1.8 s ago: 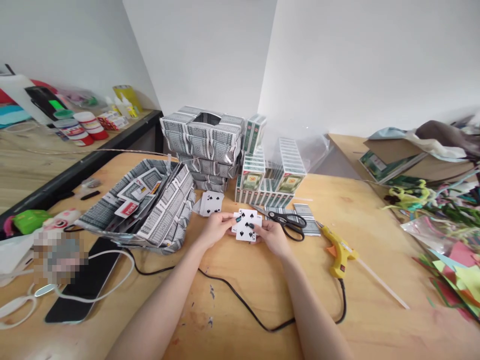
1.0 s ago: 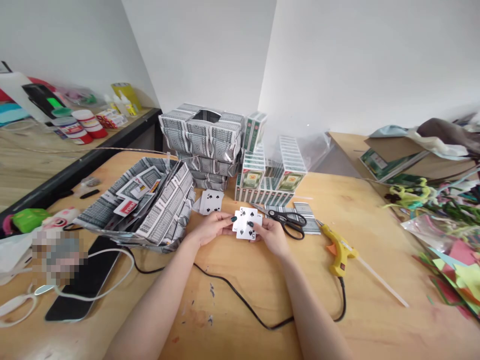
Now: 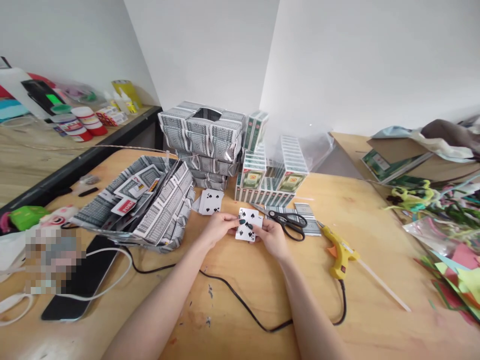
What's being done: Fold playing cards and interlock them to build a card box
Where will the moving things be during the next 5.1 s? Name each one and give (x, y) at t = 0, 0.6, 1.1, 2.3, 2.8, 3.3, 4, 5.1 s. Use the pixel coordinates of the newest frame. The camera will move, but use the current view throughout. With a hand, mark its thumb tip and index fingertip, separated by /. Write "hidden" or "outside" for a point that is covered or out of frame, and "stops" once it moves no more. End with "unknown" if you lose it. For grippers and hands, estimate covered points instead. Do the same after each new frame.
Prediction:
left hand: (244, 223)/(245, 224) (240, 218)/(235, 228) (240, 217)/(235, 231) (237, 216)/(232, 229) (235, 212)/(234, 226) (243, 221)/(234, 234) (241, 227)/(232, 235) (238, 217)/(230, 231)
right hand: (252, 226)/(249, 228) (250, 226)/(247, 228) (249, 229)/(247, 232) (246, 230)/(248, 235) (248, 226)/(250, 231) (247, 225)/(249, 229) (249, 225)/(250, 230) (249, 223)/(242, 221)

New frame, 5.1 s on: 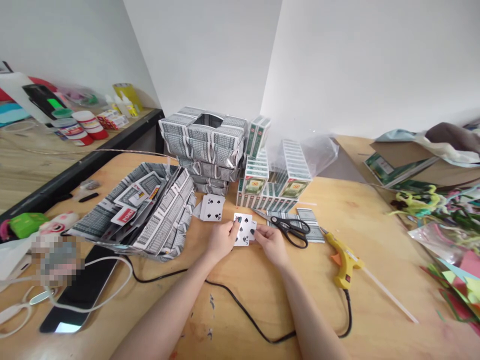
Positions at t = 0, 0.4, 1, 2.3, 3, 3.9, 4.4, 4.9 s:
left hand: (241, 223)/(233, 238) (247, 234)/(243, 248) (250, 237)/(247, 246) (243, 229)/(239, 242) (244, 231)/(240, 243) (243, 223)/(237, 238) stops
right hand: (252, 231)/(244, 227) (252, 233)/(249, 227) (258, 229)/(253, 223) (256, 232)/(250, 228) (256, 231)/(251, 225) (261, 224)/(251, 239) (255, 229)/(245, 247) (249, 232)/(249, 244)

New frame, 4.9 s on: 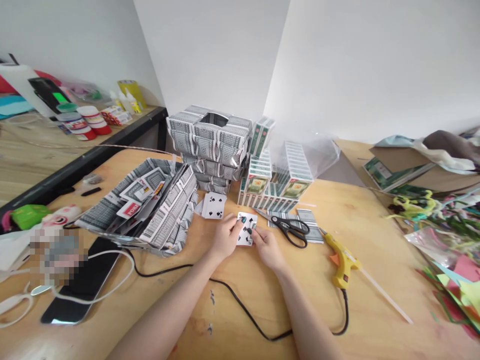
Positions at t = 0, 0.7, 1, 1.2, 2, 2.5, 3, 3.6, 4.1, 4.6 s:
pair of spade playing cards: (246, 229) (242, 230) (241, 229) (242, 228) (246, 228) (246, 231) (247, 232) (247, 237) (248, 240) (251, 240)
left hand: (243, 221)/(239, 233) (254, 229)/(251, 227) (253, 225)/(251, 224) (255, 226)/(253, 222) (241, 219)/(244, 218) (240, 223)/(246, 213) (239, 223)/(246, 219) (241, 225)/(246, 223) (240, 227)/(246, 229) (247, 227)/(248, 221)
right hand: (250, 230)/(250, 241) (245, 236)/(246, 245) (244, 237)/(244, 244) (246, 236)/(248, 244) (253, 229)/(254, 223) (253, 229)/(252, 224) (254, 230)/(252, 223) (256, 229)/(254, 227) stops

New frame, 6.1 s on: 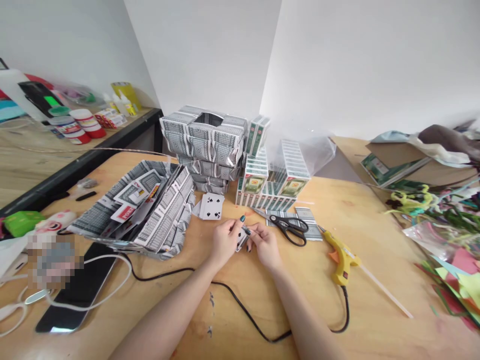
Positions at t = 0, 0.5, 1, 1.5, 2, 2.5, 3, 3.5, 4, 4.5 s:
pair of spade playing cards: (242, 237) (241, 237) (244, 238) (244, 240) (241, 240) (240, 240) (245, 221) (244, 224) (241, 224) (239, 229)
left hand: (243, 222)/(240, 234) (237, 217)/(240, 231) (245, 226)/(243, 236) (243, 224)/(239, 238) (241, 222)/(238, 236) (242, 220)/(239, 233) (242, 225)/(242, 224) (240, 222)/(238, 216) (234, 216)/(238, 213) (231, 223)/(236, 219)
right hand: (248, 229)/(247, 235) (247, 229)/(246, 233) (249, 228)/(250, 236) (247, 232)/(249, 237) (249, 235)/(245, 235) (247, 231)/(247, 236) (252, 226)/(255, 229) (253, 226)/(254, 231) (245, 231)/(247, 225) (244, 230)/(244, 226)

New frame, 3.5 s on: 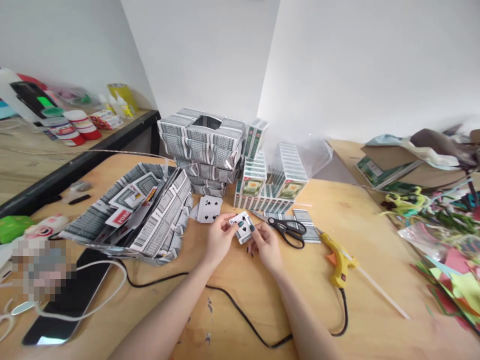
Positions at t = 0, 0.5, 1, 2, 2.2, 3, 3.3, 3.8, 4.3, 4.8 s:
pair of spade playing cards: (243, 227) (239, 227) (238, 232) (233, 230) (231, 230) (234, 234) (236, 232) (236, 233) (236, 235) (233, 235)
left hand: (239, 225)/(236, 218) (232, 219)/(236, 216) (230, 226)/(235, 222) (225, 224)/(229, 219) (224, 224)/(228, 223) (230, 219)/(230, 225) (230, 219)/(234, 219) (232, 225)/(237, 222) (231, 226)/(233, 225) (231, 220)/(234, 223)
right hand: (252, 229)/(253, 234) (243, 234)/(245, 228) (243, 232)/(243, 229) (239, 226)/(238, 224) (238, 226)/(237, 223) (239, 227)/(239, 229) (241, 226)/(242, 228) (243, 228)/(243, 226) (243, 229)/(242, 228) (239, 223)/(232, 231)

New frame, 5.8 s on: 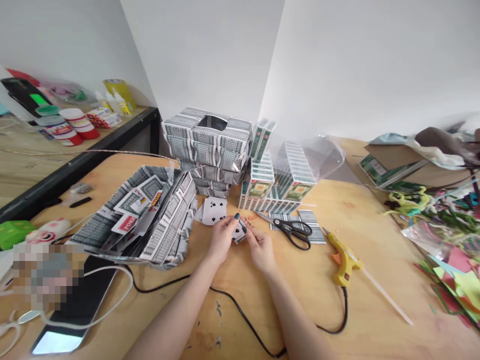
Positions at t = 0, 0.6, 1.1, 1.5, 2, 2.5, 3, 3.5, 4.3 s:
left hand: (240, 219)/(244, 222) (241, 220)/(243, 223) (245, 221)/(247, 224) (245, 224)/(246, 227) (245, 223)/(247, 227) (241, 223)/(243, 224) (240, 221)/(242, 223) (240, 222)/(240, 221) (237, 222)/(239, 211)

